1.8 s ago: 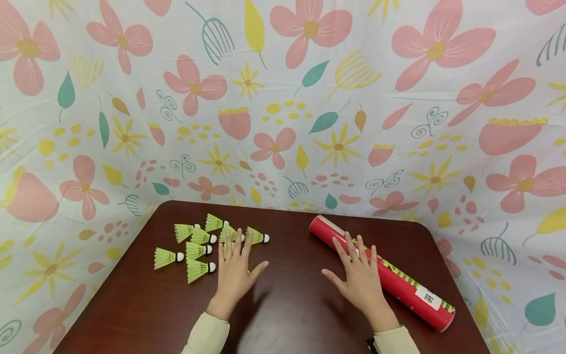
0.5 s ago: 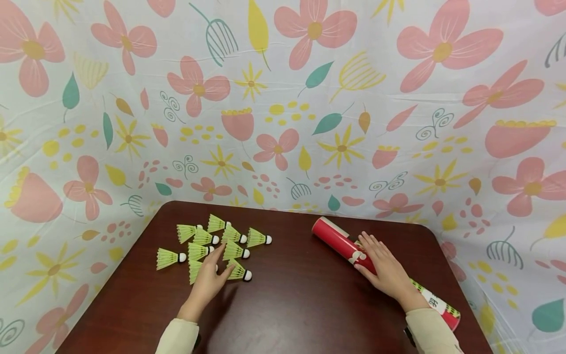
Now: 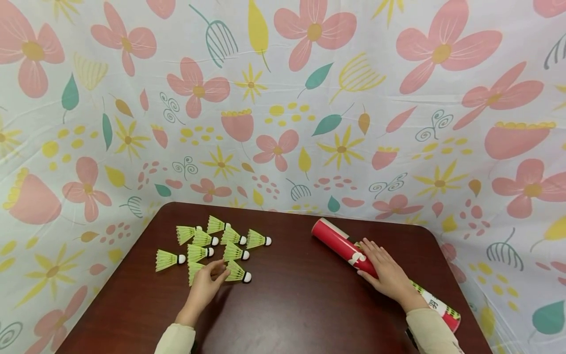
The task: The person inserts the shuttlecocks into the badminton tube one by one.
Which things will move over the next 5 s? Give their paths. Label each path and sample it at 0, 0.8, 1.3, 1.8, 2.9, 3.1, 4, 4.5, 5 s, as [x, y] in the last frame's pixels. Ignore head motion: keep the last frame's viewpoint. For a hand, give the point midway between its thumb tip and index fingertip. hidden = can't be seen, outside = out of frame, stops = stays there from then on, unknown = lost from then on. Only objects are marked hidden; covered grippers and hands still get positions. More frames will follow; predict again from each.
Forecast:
red badminton tube: [386, 274] [385, 274] [385, 275] [384, 275] [361, 277] [360, 278] [355, 285] hidden hidden
yellow shuttlecock: [237, 273] [237, 274] [236, 276] [235, 274] [236, 251] [239, 237] [264, 237] [272, 239] [275, 241]
left hand: [238, 266] [238, 275] [237, 276] [235, 275] [235, 247] [237, 237] [263, 235] [276, 242] [280, 245]
right hand: [369, 259] [366, 261] [365, 262] [363, 262] [344, 270] [342, 272] [338, 279] unknown

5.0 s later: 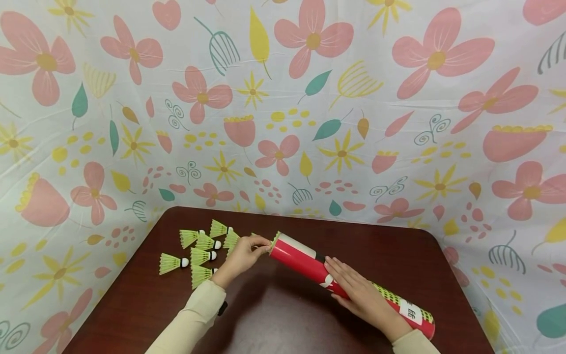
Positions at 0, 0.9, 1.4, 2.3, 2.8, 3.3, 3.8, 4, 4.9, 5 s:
yellow shuttlecock: [260, 242] [260, 242] [260, 242] [260, 243] [261, 243] [261, 239] [269, 242] stops
left hand: [281, 248] [283, 251] [267, 232] [263, 243] [262, 243] [260, 240] [270, 244] [274, 247] [279, 249] [279, 249]

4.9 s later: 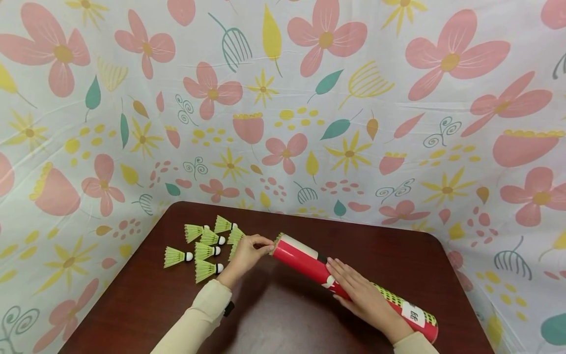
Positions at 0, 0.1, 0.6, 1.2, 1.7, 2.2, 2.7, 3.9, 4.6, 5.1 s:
yellow shuttlecock: [247, 252] [247, 252] [247, 252] [247, 252] [247, 252] [247, 252] [241, 254] [249, 241] [268, 241] [275, 242]
left hand: [284, 247] [285, 247] [284, 246] [265, 237] [241, 234] [242, 245] [245, 250] [251, 239] [271, 241] [281, 245]

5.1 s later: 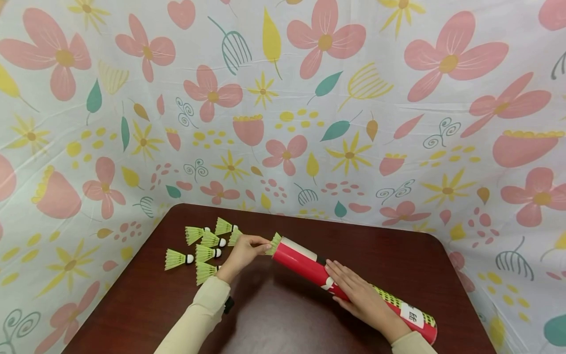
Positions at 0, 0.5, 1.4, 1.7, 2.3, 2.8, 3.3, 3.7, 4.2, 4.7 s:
yellow shuttlecock: [234, 237] [234, 237] [234, 237] [234, 237] [234, 237] [234, 237] [243, 240] [245, 237] [255, 240] [267, 246]
left hand: [281, 246] [285, 248] [281, 249] [267, 241] [238, 231] [242, 237] [244, 239] [244, 238] [251, 241] [265, 246]

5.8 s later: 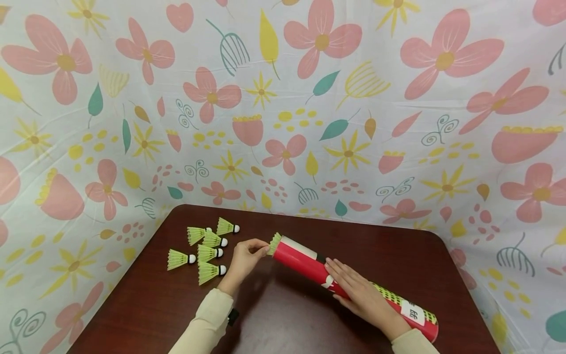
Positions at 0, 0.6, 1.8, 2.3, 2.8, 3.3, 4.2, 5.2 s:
yellow shuttlecock: [210, 272] [210, 272] [210, 272] [210, 272] [212, 272] [219, 265] [240, 251] [257, 247]
left hand: [279, 247] [280, 252] [240, 249] [203, 261] [211, 268] [219, 265] [239, 252] [260, 248]

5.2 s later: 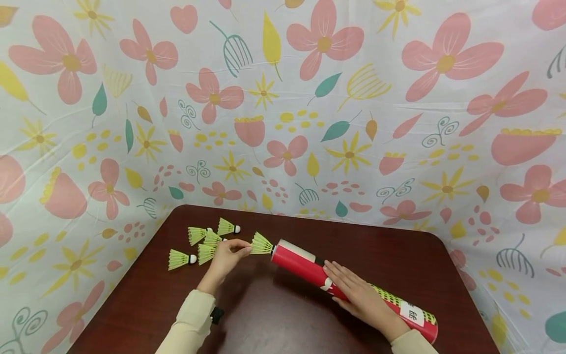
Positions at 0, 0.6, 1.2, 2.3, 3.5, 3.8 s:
left hand: [261, 248] [272, 251] [272, 250] [278, 254] [248, 245] [217, 242]

